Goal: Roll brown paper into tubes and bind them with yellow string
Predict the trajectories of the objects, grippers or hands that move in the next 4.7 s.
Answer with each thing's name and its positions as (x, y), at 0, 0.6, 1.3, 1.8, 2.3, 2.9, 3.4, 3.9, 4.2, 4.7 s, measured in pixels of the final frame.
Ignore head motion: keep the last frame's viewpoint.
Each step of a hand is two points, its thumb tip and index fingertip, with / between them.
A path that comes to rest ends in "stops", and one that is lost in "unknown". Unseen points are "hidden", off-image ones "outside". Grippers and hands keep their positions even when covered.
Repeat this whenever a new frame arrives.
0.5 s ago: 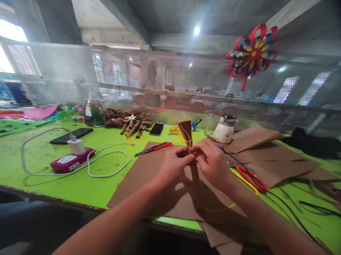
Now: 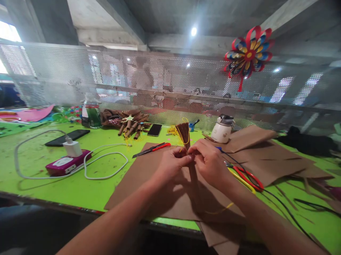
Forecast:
brown paper tube with fringed tip and yellow string: (192, 167) (189, 164) (191, 160) (192, 159) (189, 159) (187, 161) (188, 166) (190, 169) stops
left hand: (198, 159)/(194, 156) (189, 153)/(188, 148) (189, 154)/(190, 149) (190, 155)/(195, 159) (186, 153)/(188, 154) (186, 152)/(188, 150) (187, 155)/(189, 152) (191, 160)/(196, 158) (192, 160)/(194, 153) (192, 160)/(192, 153)
right hand: (197, 154)/(190, 156) (194, 157)/(189, 156) (188, 160)/(185, 173) (188, 158)/(188, 174) (186, 162)/(182, 169) (190, 160)/(188, 176) (192, 160)/(192, 171) (194, 155)/(193, 157) stops

